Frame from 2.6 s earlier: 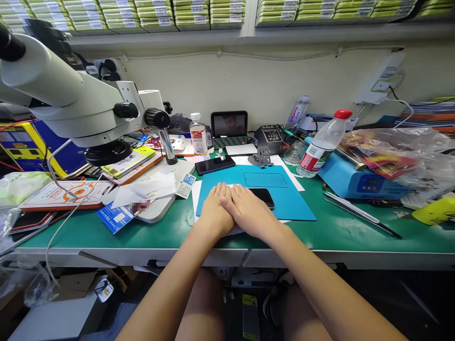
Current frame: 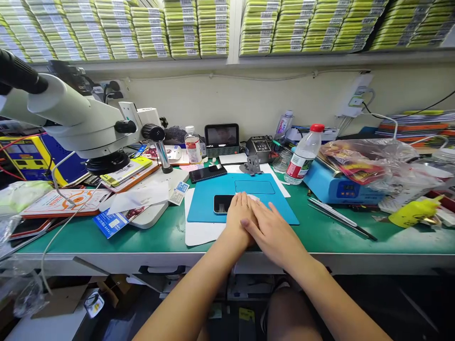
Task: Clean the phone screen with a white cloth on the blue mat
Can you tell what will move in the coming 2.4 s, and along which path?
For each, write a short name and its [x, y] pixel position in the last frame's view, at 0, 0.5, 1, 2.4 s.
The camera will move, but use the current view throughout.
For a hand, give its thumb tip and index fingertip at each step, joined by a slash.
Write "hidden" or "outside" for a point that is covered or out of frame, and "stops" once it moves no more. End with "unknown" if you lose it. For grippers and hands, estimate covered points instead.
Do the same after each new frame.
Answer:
white cloth: [252, 199] [245, 201] [246, 201] [230, 200]
left hand: [258, 222]/[254, 201] [248, 224]/[245, 203] [251, 221]/[247, 201] [230, 225]/[231, 205]
right hand: [243, 218]/[246, 198] [233, 218]/[240, 202] [233, 217]/[240, 200] [215, 217]/[225, 201]

